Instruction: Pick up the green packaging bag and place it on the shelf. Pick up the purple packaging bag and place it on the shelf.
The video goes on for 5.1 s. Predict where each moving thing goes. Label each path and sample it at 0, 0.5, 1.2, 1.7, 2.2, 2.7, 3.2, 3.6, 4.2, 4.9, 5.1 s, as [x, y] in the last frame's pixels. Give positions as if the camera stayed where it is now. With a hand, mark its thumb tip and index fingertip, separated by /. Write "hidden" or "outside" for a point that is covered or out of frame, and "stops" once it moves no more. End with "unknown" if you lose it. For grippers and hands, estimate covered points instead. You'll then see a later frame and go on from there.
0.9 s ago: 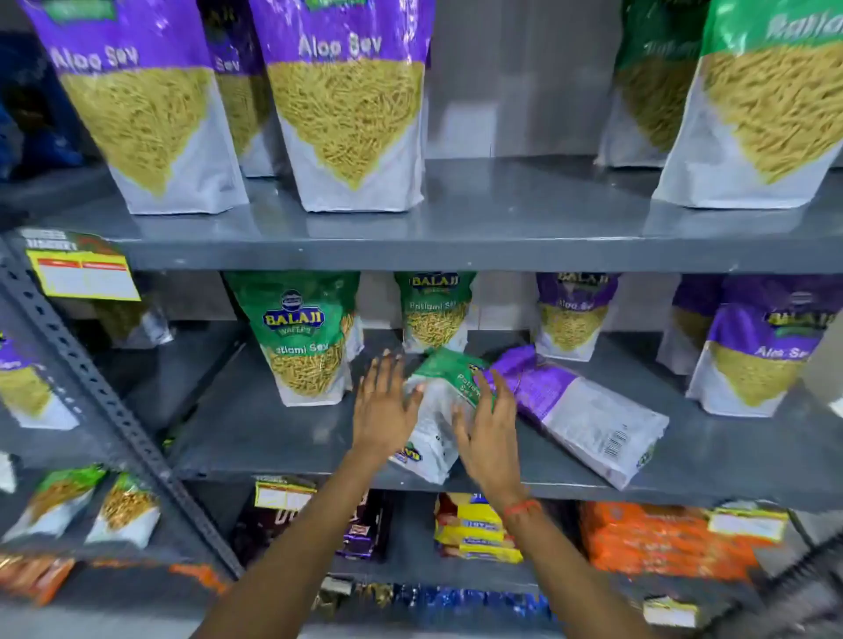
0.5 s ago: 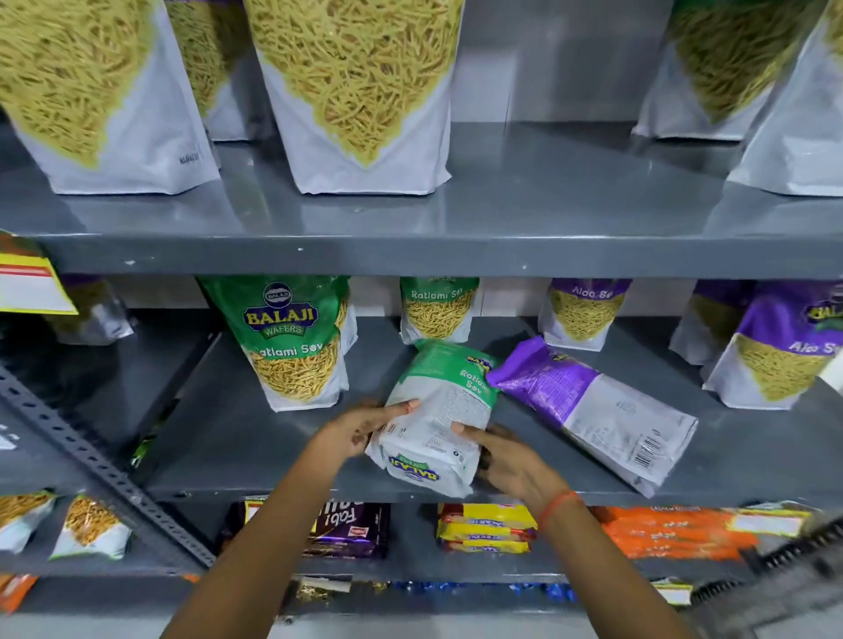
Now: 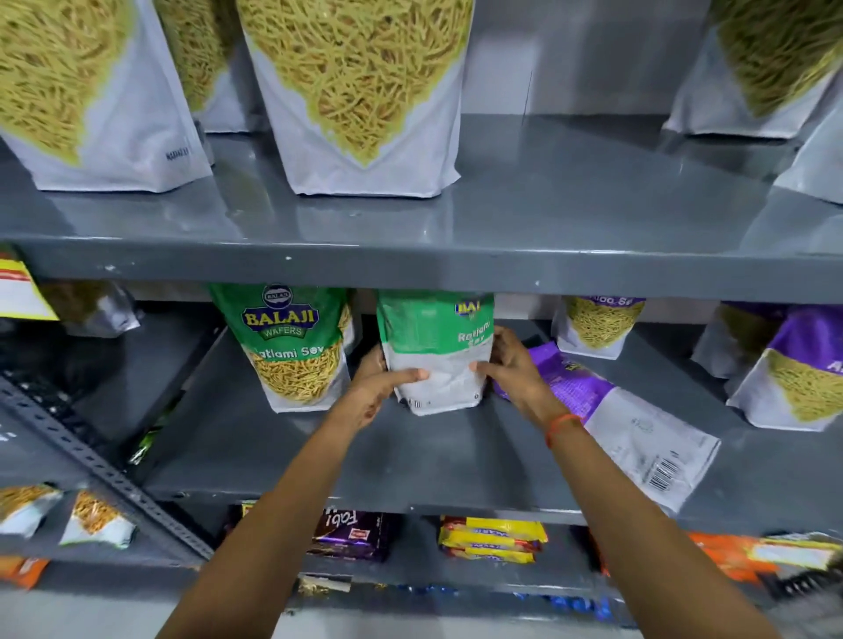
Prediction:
purple Aloo Sev bag: [622, 424] [622, 424] [622, 424] [622, 424] [605, 427] [635, 377] [639, 362] [639, 361] [628, 364] [682, 353] [682, 353]
left hand: [422, 386]/[416, 349] [473, 392]/[428, 366] [393, 370]/[397, 361] [416, 382]/[385, 372] [606, 443]/[621, 452] [600, 387]/[613, 384] [657, 410]/[617, 394] [679, 398]/[610, 384] [605, 388]/[613, 372] [796, 423]/[714, 372] [783, 431]/[752, 397]
right hand: [475, 376]/[479, 342] [473, 408]/[470, 394] [469, 332]/[452, 330] [487, 361]/[494, 346] [632, 400]/[631, 410] [678, 376]/[676, 373] [671, 401]/[664, 399] [636, 448]/[634, 438] [663, 390]/[659, 375] outside [831, 416]/[830, 389]

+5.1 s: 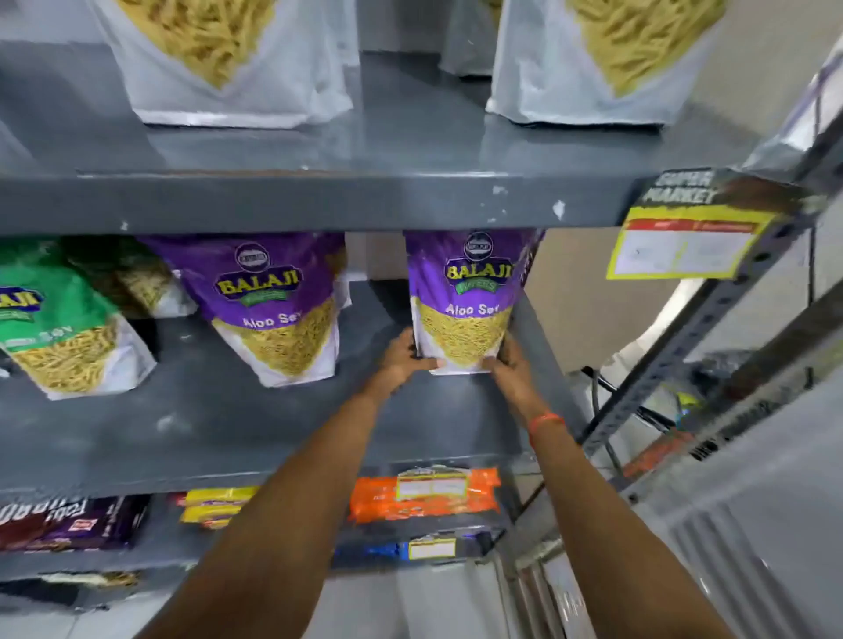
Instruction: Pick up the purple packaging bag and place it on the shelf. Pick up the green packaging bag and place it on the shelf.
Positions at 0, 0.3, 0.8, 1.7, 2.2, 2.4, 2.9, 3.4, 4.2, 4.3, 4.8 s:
green Ratlami Sev bag: [46, 323] [46, 323] [46, 323] [46, 323] [46, 323] [46, 323] [46, 323] [19, 308] [58, 376] [46, 380] [16, 385]
purple Aloo Sev bag: [270, 306] [270, 306] [270, 306] [284, 315] [305, 365] [299, 363] [283, 368] [315, 376] stops
purple Aloo Sev bag: [468, 300] [479, 343] [481, 345] [548, 365] stops
left hand: [440, 373]/[430, 343] [453, 439]/[435, 407] [456, 447]/[438, 409] [261, 371]/[259, 347] [249, 454]/[252, 420] [242, 454]/[248, 420] [225, 441]/[226, 396] outside outside/[4, 445] outside outside
right hand: [471, 355]/[486, 329] [494, 428]/[495, 398] [496, 437]/[506, 408] [309, 354]/[328, 328] [332, 440]/[324, 426] [333, 441]/[323, 428] [318, 432]/[337, 399] [40, 366]/[71, 331] [59, 445]/[81, 431] [51, 450]/[72, 436] [20, 451]/[79, 421]

